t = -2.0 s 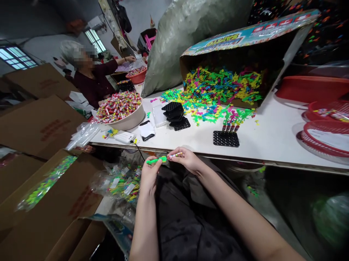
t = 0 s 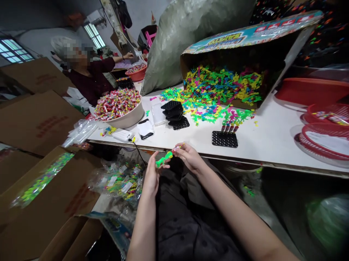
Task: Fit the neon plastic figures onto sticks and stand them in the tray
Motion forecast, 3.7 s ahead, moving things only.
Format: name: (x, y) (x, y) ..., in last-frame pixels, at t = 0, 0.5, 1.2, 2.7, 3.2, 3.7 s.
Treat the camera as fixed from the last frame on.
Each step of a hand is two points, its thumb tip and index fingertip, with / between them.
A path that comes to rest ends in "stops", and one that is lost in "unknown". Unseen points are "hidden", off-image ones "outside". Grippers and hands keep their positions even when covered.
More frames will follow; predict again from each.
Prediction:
green plastic figure: (164, 159) (172, 163) (173, 164) (191, 142) (213, 129) (207, 115)
candy-filled stick: (177, 149) (176, 151) (177, 151) (207, 148) (213, 138) (210, 122)
left hand: (154, 156)/(159, 152) (175, 166)/(177, 170) (174, 164)/(176, 168) (179, 143)/(176, 131) (216, 138)/(214, 137) (210, 119)/(214, 118)
right hand: (176, 149)/(176, 147) (175, 154)/(173, 151) (174, 151)/(174, 151) (211, 149)/(211, 149) (225, 144)/(222, 142) (262, 130)/(258, 129)

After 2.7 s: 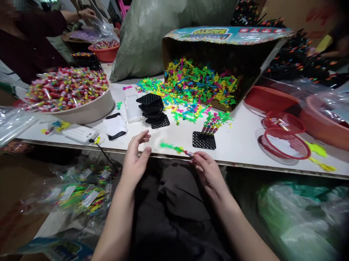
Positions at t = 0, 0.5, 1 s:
green plastic figure: (171, 147) (195, 132) (189, 115)
candy-filled stick: (189, 154) (195, 143) (192, 123)
left hand: (158, 151)/(153, 134) (198, 143)/(196, 141) (192, 119)/(195, 118)
right hand: (194, 156)/(193, 155) (207, 149)/(204, 146) (237, 133)/(233, 131)

